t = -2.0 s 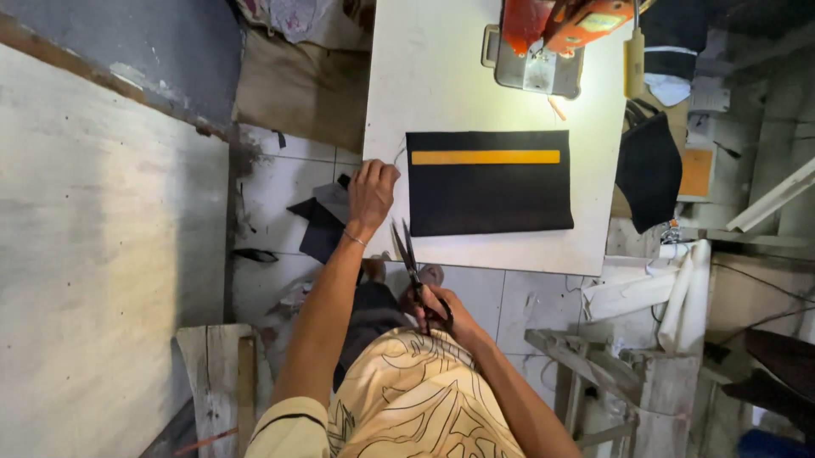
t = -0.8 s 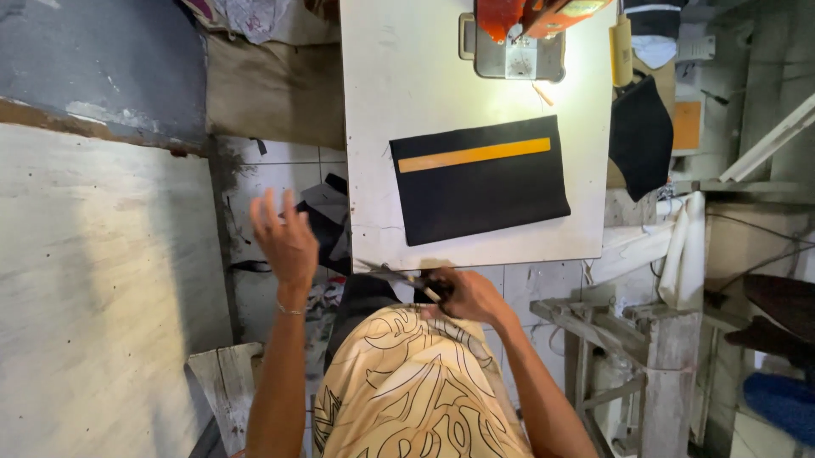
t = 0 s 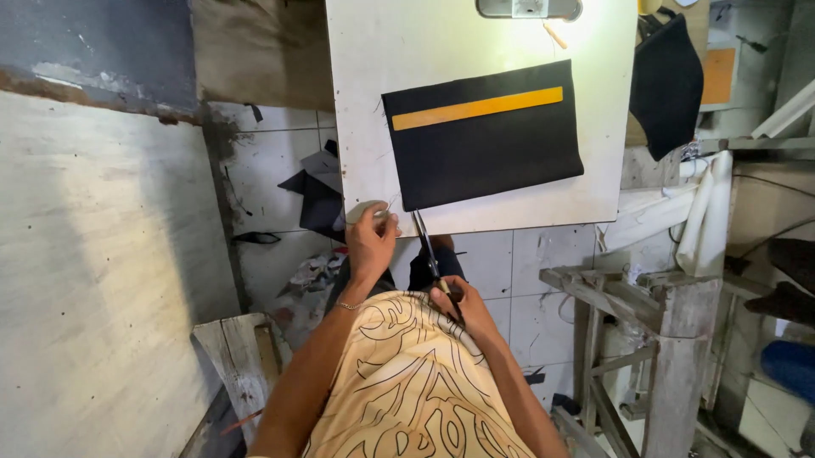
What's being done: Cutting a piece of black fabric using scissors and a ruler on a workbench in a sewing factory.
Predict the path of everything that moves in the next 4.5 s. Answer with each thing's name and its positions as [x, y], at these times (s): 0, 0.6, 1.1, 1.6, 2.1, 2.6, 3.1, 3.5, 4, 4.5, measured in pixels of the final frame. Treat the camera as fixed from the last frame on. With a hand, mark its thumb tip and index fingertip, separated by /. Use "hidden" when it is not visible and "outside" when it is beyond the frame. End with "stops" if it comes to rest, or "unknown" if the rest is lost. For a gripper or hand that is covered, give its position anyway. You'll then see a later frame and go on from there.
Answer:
black-handled scissors: [434, 268] [425, 264] [463, 260] [467, 187] [444, 199] [469, 247] [466, 247] [507, 249] [508, 253] [549, 280]
folded black fabric piece: [484, 136] [484, 136] [484, 136] [484, 136] [484, 136] [484, 136] [484, 136] [474, 150] [463, 127] [447, 115]
yellow ruler: [478, 108] [478, 108] [478, 108] [478, 108] [478, 108] [478, 108] [478, 108] [510, 106] [417, 111] [425, 140]
left hand: [394, 217]/[388, 206] [402, 208]/[402, 205] [410, 202]/[395, 192] [410, 204]/[395, 193] [406, 202]/[396, 195] [393, 98]/[388, 101] [398, 98]/[401, 84] [440, 158]/[457, 135] [481, 192]/[453, 165] [445, 163]/[458, 136]
right hand: [429, 291]/[435, 285] [414, 286]/[425, 282] [449, 287]/[461, 277] [452, 200]/[462, 206] [433, 220]/[444, 219] [454, 269]/[468, 264] [451, 270]/[465, 267] [487, 266]/[500, 268] [489, 267]/[501, 271] [530, 297]/[542, 297]

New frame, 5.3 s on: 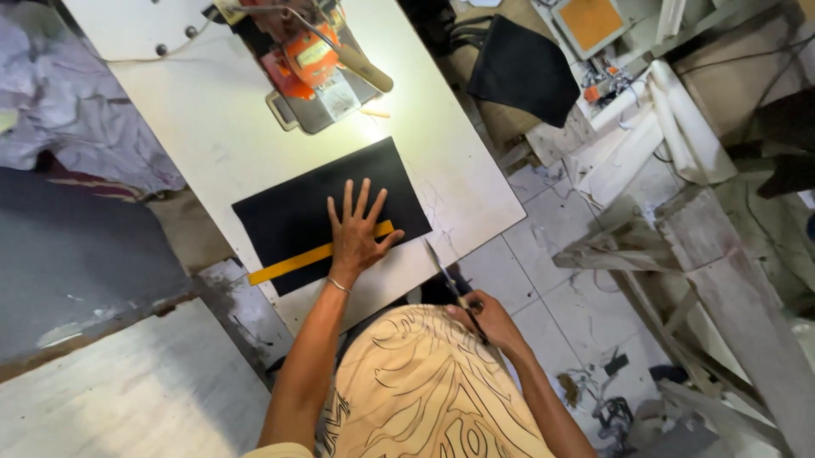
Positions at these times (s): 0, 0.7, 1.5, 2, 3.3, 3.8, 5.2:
black-handled scissors: [455, 290] [444, 264] [448, 265] [440, 256] [429, 230] [420, 213] [410, 188]
right hand: [445, 310]/[460, 304] [433, 291]/[451, 283] [437, 295]/[454, 287] [427, 280]/[447, 273] [417, 259]/[438, 257] [405, 244]/[430, 241] [398, 218]/[414, 214]

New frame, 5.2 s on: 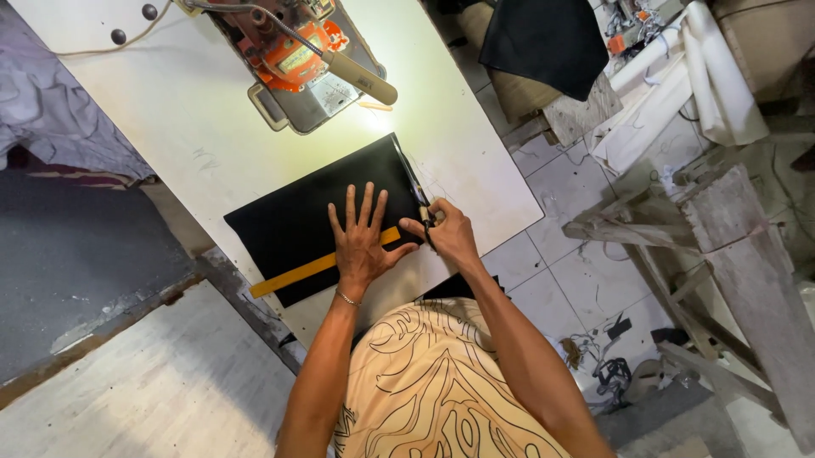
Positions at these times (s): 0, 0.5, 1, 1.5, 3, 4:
black-handled scissors: [418, 191] [417, 188] [416, 183] [416, 183] [575, 260] [466, 269]
folded black fabric piece: [326, 219] [326, 219] [326, 219] [326, 219] [377, 222] [372, 234]
yellow ruler: [325, 262] [325, 262] [325, 262] [325, 262] [410, 194] [392, 202]
left hand: [419, 247]/[387, 190] [419, 247]/[388, 190] [420, 245]/[393, 192] [420, 247]/[395, 193] [418, 233]/[383, 218] [379, 216]/[377, 195]
right hand: [406, 226]/[423, 218] [402, 216]/[429, 212] [399, 214]/[426, 209] [403, 216]/[423, 209] [556, 283]/[564, 278] [462, 304]/[481, 281]

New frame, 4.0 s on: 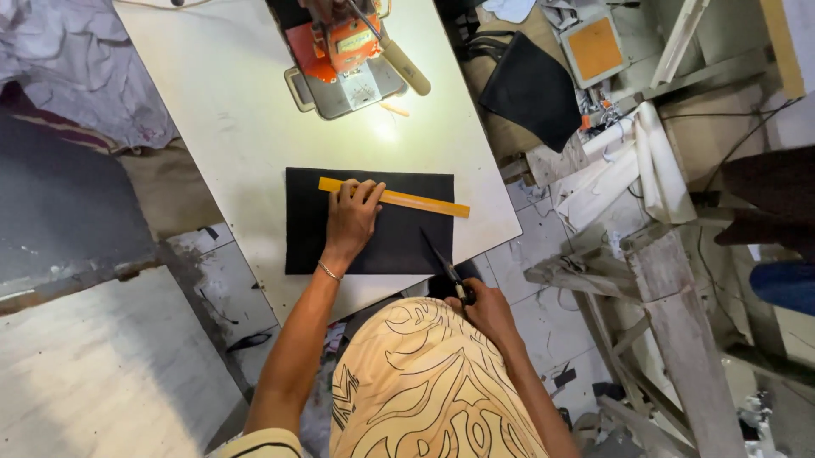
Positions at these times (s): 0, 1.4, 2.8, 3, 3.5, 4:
black-handled scissors: [450, 270] [447, 273] [442, 273] [456, 285] [466, 297] [448, 275]
folded black fabric piece: [369, 223] [368, 224] [366, 222] [347, 219] stops
yellow ruler: [393, 197] [363, 184] [357, 204] [334, 205] [330, 228] [333, 229]
left hand: [379, 207]/[382, 187] [400, 222]/[377, 187] [403, 215]/[382, 178] [368, 193]/[351, 173] [383, 207]/[350, 173] [390, 215]/[352, 173]
right hand: [443, 300]/[460, 284] [435, 300]/[453, 290] [436, 303]/[451, 290] [448, 313]/[464, 299] [455, 325]/[469, 310] [441, 302]/[453, 289]

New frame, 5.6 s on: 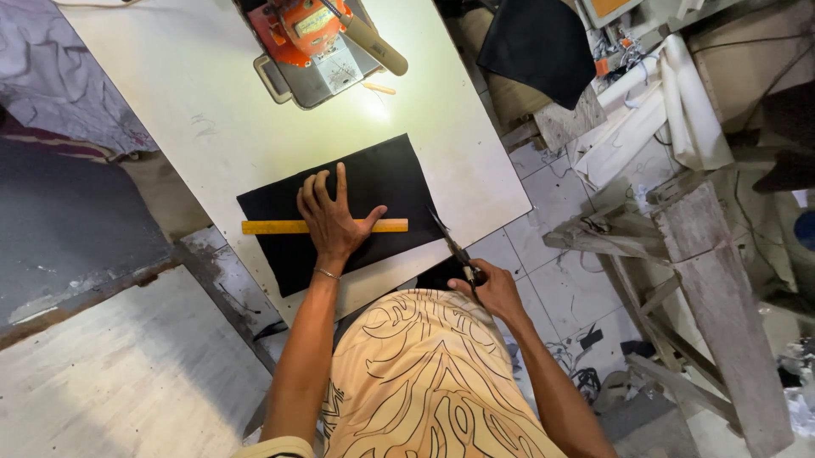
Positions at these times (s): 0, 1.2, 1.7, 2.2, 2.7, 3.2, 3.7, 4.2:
black-handled scissors: [457, 251] [454, 236] [455, 247] [451, 238] [450, 232] [451, 236] [441, 222] [438, 219]
left hand: [386, 207]/[341, 166] [388, 207]/[341, 167] [388, 208]/[342, 169] [389, 210]/[343, 170] [392, 214]/[346, 170] [393, 220]/[356, 169] [392, 221]/[358, 168] [393, 226]/[366, 168]
right hand: [449, 282]/[466, 265] [447, 251]/[456, 240] [448, 274]/[463, 258] [442, 267]/[457, 258] [443, 263]/[459, 252] [443, 268]/[459, 253] [435, 257]/[448, 245] [430, 248]/[446, 233]

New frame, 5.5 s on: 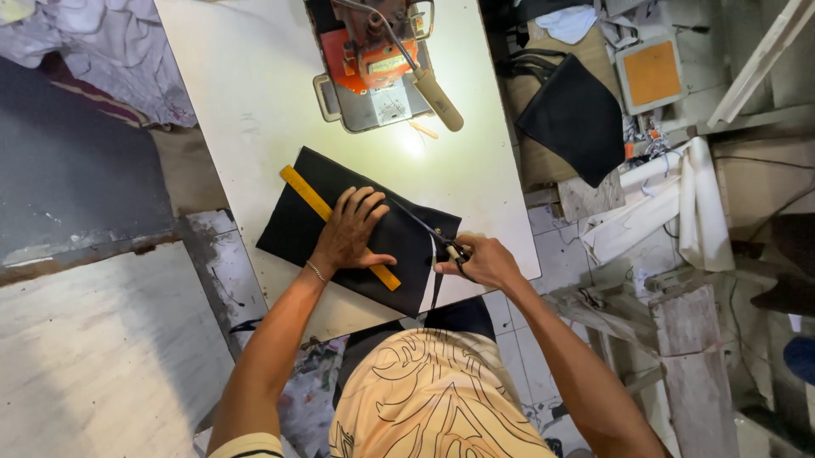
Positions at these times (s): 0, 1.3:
black-handled scissors: [439, 238] [566, 316]
folded black fabric piece: [350, 232] [361, 246]
yellow ruler: [340, 228] [351, 245]
curved black fabric scrap: [442, 242] [539, 305]
left hand: [399, 263]/[386, 208] [368, 252]/[376, 228]
right hand: [432, 271]/[451, 253] [559, 310]/[545, 314]

